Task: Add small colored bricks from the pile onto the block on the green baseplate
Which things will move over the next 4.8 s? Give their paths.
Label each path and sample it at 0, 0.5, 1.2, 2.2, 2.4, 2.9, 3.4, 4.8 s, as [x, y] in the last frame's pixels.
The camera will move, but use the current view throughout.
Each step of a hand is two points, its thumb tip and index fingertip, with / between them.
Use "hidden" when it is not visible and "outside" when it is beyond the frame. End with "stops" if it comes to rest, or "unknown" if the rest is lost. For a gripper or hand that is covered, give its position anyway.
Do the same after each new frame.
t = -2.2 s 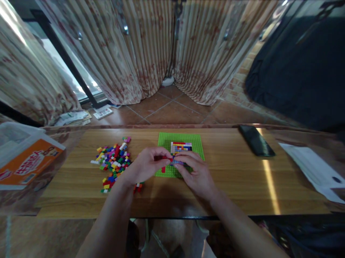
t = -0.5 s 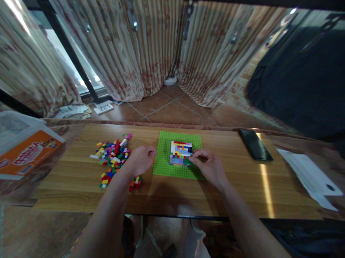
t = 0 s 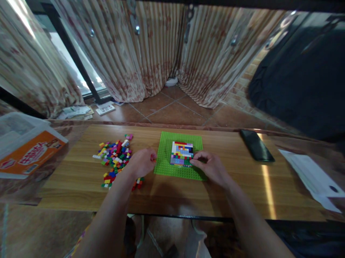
long red brick: [153, 158] [156, 154] [168, 157] [159, 153] [159, 154] [159, 155] [160, 155] [172, 167]
small red brick: [191, 160] [192, 153] [181, 158] [192, 157] [192, 158] [192, 158] [193, 159] hidden
left hand: [152, 163]/[155, 163] [164, 157]/[165, 160] [183, 162]/[183, 160] [165, 154]/[168, 150] [163, 155]/[168, 150] [164, 156]/[169, 152] [165, 157]/[170, 153] [177, 173]/[190, 149]
right hand: [190, 161]/[193, 163] [193, 154]/[192, 156] [183, 161]/[180, 161] [192, 159]/[192, 159] [192, 160]/[192, 158] [192, 160]/[194, 160] [192, 159]/[192, 161] [177, 167]/[172, 164]

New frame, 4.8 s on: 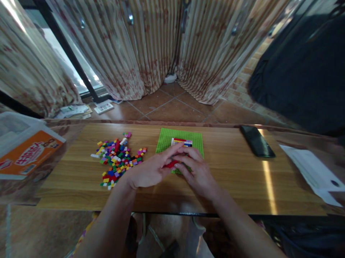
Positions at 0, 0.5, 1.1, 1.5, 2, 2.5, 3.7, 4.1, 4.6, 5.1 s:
long red brick: [171, 165] [180, 156] [181, 156] [180, 154] [182, 156] [182, 156] [182, 156] [182, 156] [182, 156] hidden
left hand: [176, 171]/[190, 146] [163, 153]/[164, 143] [177, 154]/[175, 147] [175, 153]/[174, 148] [172, 151]/[174, 152] [135, 147]/[139, 147] [143, 159]/[145, 161] [144, 161]/[145, 163] [143, 160]/[147, 160] [173, 166]/[174, 170]
right hand: [176, 164]/[171, 162] [187, 158]/[185, 158] [186, 156]/[186, 157] [184, 155]/[186, 157] [196, 145]/[191, 145] [198, 146]/[194, 147] [192, 150]/[190, 151] [192, 149]/[190, 151] [194, 148]/[190, 151] [177, 166]/[171, 163]

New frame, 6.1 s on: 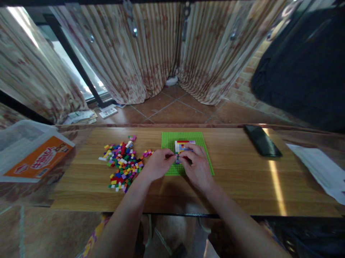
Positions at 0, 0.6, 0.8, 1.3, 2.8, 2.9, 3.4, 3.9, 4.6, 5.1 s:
long white brick: [129, 144] [129, 144] [129, 144] hidden [184, 168] [192, 164] [182, 161] stops
left hand: [175, 157]/[176, 162] [176, 157]/[177, 162] [176, 157]/[177, 163] [134, 148]/[135, 149] [183, 162]/[181, 166] [178, 157]/[176, 163] [175, 156]/[173, 162] [177, 159]/[175, 164] [177, 160]/[176, 161] [141, 149]/[143, 150]
right hand: [181, 157]/[179, 158] [183, 162]/[178, 160] [183, 162]/[177, 160] [182, 162]/[179, 159] [190, 170]/[185, 169] [195, 166]/[192, 166] [186, 161]/[184, 162] [184, 159]/[183, 161] [184, 159]/[182, 163] [195, 152]/[192, 154]

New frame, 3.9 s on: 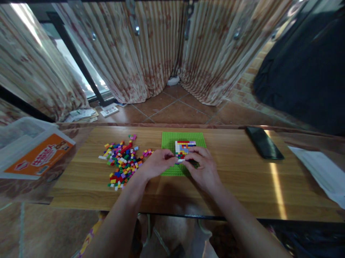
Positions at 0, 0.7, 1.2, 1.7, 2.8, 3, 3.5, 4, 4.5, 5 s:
left hand: [177, 160]/[175, 164] [177, 160]/[176, 162] [141, 148]/[143, 150] [149, 157]/[149, 153] [136, 141]/[140, 141] [142, 146]/[144, 147] [129, 141]/[129, 138] [111, 139]/[119, 145] [125, 142]/[132, 147] [137, 149]/[142, 150]
right hand: [184, 159]/[183, 161] [184, 160]/[182, 164] [195, 153]/[193, 154] [191, 156]/[188, 156] [189, 157]/[188, 157] [188, 157]/[187, 158] [186, 160]/[185, 159] [184, 160]/[185, 159] [184, 159]/[184, 159] [191, 155]/[189, 157]

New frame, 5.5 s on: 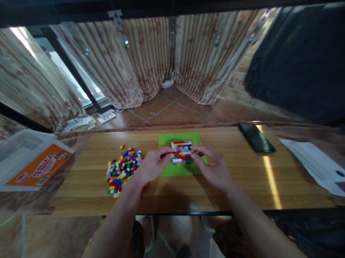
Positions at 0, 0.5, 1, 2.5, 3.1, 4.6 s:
left hand: [173, 156]/[177, 156] [177, 152]/[178, 156] [182, 157]/[172, 147] [145, 139]/[145, 137] [147, 142]/[147, 140] [153, 146]/[155, 144]
right hand: [193, 155]/[190, 150] [196, 160]/[193, 161] [194, 160]/[191, 160] [161, 177]/[157, 177] [152, 171]/[151, 172] [191, 157]/[190, 157]

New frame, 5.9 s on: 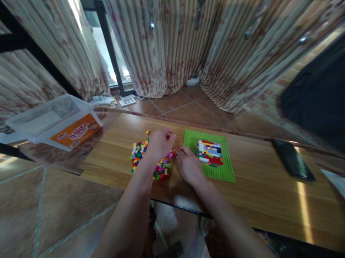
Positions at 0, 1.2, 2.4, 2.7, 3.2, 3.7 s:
small yellow brick: hidden [184, 152] [222, 154] [221, 158] stops
left hand: [173, 135]/[173, 133] [181, 154]/[183, 153] [174, 158]/[177, 162] [174, 157]/[176, 160] stops
right hand: [178, 156]/[173, 153] [185, 153]/[181, 154] [224, 154]/[221, 153] [222, 158]/[221, 158] [221, 159]/[220, 158] [220, 160]/[220, 158]

